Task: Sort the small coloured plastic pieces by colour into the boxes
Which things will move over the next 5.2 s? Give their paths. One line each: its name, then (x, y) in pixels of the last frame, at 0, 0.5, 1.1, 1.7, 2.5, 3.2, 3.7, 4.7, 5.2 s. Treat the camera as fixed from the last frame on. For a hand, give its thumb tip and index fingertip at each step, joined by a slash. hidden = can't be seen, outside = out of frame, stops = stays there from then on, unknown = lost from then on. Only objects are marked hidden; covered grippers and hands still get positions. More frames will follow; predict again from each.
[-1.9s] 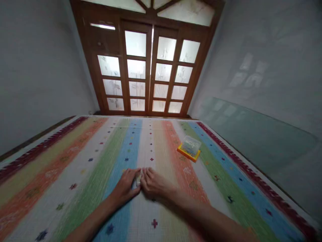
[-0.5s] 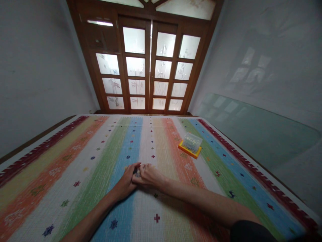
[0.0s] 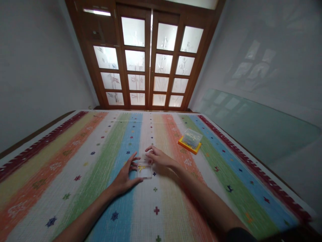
small clear plastic box: (144, 169) (120, 152) (106, 147) (109, 146) (91, 149) (77, 164) (67, 175) (57, 182) (57, 182)
clear hinged plastic box: (193, 135) (193, 135) (193, 135) (193, 135) (193, 135) (193, 135) (191, 136) (144, 178) (142, 177)
bunch of yellow plastic pieces: (142, 168) (118, 157) (103, 154) (111, 154) stops
left hand: (141, 178)/(137, 154) (120, 159)/(116, 146) (104, 155)/(103, 145) (103, 157)/(109, 149) (96, 152)/(83, 144) (85, 165)/(72, 164) (74, 176)/(63, 177) (146, 184)/(148, 169) (143, 185)/(145, 166)
right hand: (146, 155)/(145, 153) (150, 157)/(150, 156) (152, 162)/(150, 161) (153, 162)/(150, 162) (153, 162)/(150, 162) (170, 152)/(166, 152) (190, 139)/(191, 132) (151, 182)/(147, 175) (145, 181)/(141, 173)

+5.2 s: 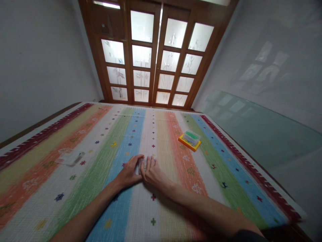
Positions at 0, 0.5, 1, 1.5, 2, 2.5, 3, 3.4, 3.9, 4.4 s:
clear hinged plastic box: (141, 167) (142, 164) (148, 165) (148, 168) (125, 147) (103, 139) (109, 136) (113, 141) (95, 134) (91, 138)
bunch of whitish plastic pieces: hidden hidden (148, 166) (148, 169) (125, 153) (105, 142) (108, 141) (113, 146) stops
left hand: (142, 174)/(145, 158) (143, 172)/(143, 156) (145, 173)/(142, 154) (144, 175)/(143, 154) (122, 157)/(118, 141) (102, 144)/(95, 132) (102, 148)/(107, 139) (101, 153)/(111, 149) (95, 143)/(92, 132) (95, 145)/(88, 145)
right hand: (145, 171)/(141, 164) (144, 167)/(141, 161) (150, 160)/(146, 154) (153, 145)/(154, 149) (158, 151)/(157, 153) (155, 158)/(156, 158) (156, 159)/(156, 160) stops

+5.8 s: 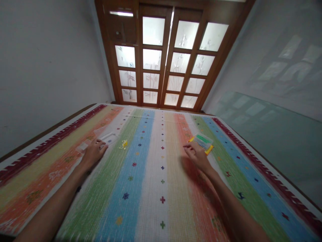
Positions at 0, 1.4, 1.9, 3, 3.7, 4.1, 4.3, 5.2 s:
clear hinged plastic box: (204, 141) (170, 161) (160, 167) (159, 165) (150, 161) (121, 141) (116, 139) (123, 139)
bunch of green plastic pieces: (203, 139) (170, 158) (161, 165) (159, 164) (150, 161) (120, 141) (116, 140) (122, 146)
left hand: (107, 146)/(106, 146) (104, 148)/(103, 147) (145, 173)/(147, 155) (159, 174)/(157, 152) (146, 167)/(144, 148) (120, 147)/(112, 134) (116, 144)/(110, 134) (113, 151)/(116, 146)
right hand: (186, 148)/(183, 148) (172, 167)/(169, 156) (164, 174)/(160, 165) (163, 163)/(158, 155) (166, 146)/(165, 148) (167, 154)/(166, 158) (167, 155)/(166, 159) (167, 156)/(167, 162)

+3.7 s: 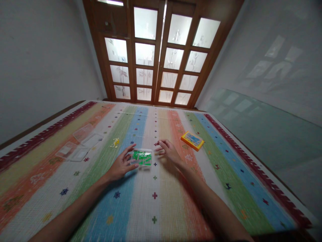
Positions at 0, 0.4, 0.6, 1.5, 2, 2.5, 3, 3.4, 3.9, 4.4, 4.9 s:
clear hinged plastic box: (142, 159) (111, 139) (106, 137) (114, 137) (111, 124) (108, 127) (111, 130) stops
clear hinged plastic box: (193, 139) (193, 139) (193, 139) (193, 139) (193, 139) (193, 139) (193, 139) (192, 138) (191, 138) (165, 157) (153, 162)
bunch of green plastic pieces: (142, 158) (111, 139) (106, 138) (113, 145) (113, 145) (113, 145) (113, 145) (117, 146) (118, 143) (117, 144) (114, 146)
bunch of blue plastic pieces: (193, 139) (193, 139) (193, 139) (193, 139) (193, 139) (193, 139) (193, 139) (193, 139) (193, 139) (167, 155) (154, 162)
left hand: (138, 165)/(136, 145) (110, 145)/(102, 132) (106, 143)/(99, 132) (103, 149)/(106, 144) (113, 131)/(108, 123) (112, 136)/(107, 137) (109, 134)/(108, 134) (125, 151)/(122, 138) (125, 146)/(121, 136) (123, 143)/(124, 144) (133, 162)/(134, 143)
right hand: (158, 142)/(158, 144) (159, 150)/(159, 154) (160, 151)/(159, 156) (159, 153)/(159, 158) (159, 154)/(159, 158) (159, 154)/(159, 159) (167, 153)/(166, 157) (187, 143)/(191, 135) (189, 140)/(190, 135) (165, 161)/(163, 152) (155, 169)/(153, 162)

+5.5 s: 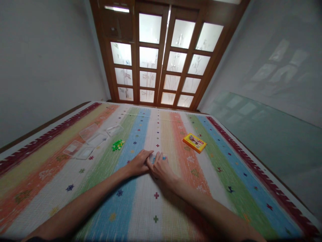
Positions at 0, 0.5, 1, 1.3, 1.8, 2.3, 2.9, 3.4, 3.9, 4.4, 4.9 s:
clear hinged plastic box: (156, 159) (155, 159) (155, 167) (150, 166) (114, 136) (112, 136) (116, 138) (121, 135) (135, 130) (137, 125) (134, 123)
bunch of blue plastic pieces: (159, 159) (159, 162) (158, 166) (153, 165) (116, 137) (113, 138) (116, 143) stops
left hand: (150, 167)/(155, 154) (150, 164)/(154, 154) (148, 173)/(150, 151) (143, 173)/(147, 151) (111, 144)/(104, 130) (110, 145)/(108, 133) (104, 148)/(111, 143) (121, 137)/(119, 129) (132, 136)/(132, 138) (135, 137)/(138, 135) (131, 133)/(134, 135)
right hand: (154, 165)/(148, 157) (154, 160)/(149, 157) (159, 149)/(157, 146) (156, 147)/(156, 144) (159, 153)/(159, 155) (160, 154)/(159, 155) (160, 155)/(160, 156) stops

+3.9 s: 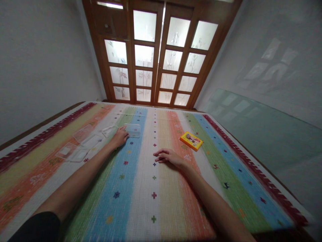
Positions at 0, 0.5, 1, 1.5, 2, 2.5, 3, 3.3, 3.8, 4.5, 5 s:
clear hinged plastic box: (132, 130) (133, 125) (131, 123) (127, 123) stops
yellow printed box: (191, 141) (191, 141) (191, 141) (191, 141) (191, 141) (191, 141) (191, 141) (191, 141) (189, 139) (164, 155) (152, 162)
bunch of blue plastic pieces: (112, 144) (112, 144) (112, 144) (115, 143) (118, 143) (114, 143) (110, 143) (110, 143) (119, 143) (119, 142) (114, 144)
left hand: (128, 136)/(129, 138) (132, 137)/(135, 135) (128, 133)/(131, 135) (126, 139)/(127, 135) (119, 138)/(117, 138) (129, 138)/(129, 132) (135, 137)/(135, 133) (132, 138)/(132, 133) (124, 147)/(122, 138) (124, 145)/(125, 139) (151, 174)/(154, 153)
right hand: (158, 156)/(156, 156) (158, 157)/(157, 156) (157, 157)/(156, 156) (158, 157)/(156, 156) (158, 157)/(156, 156) (158, 156)/(156, 156) (158, 157)/(157, 156) (166, 151)/(165, 151) (186, 144)/(189, 137) (166, 164)/(163, 152) (154, 170)/(150, 158)

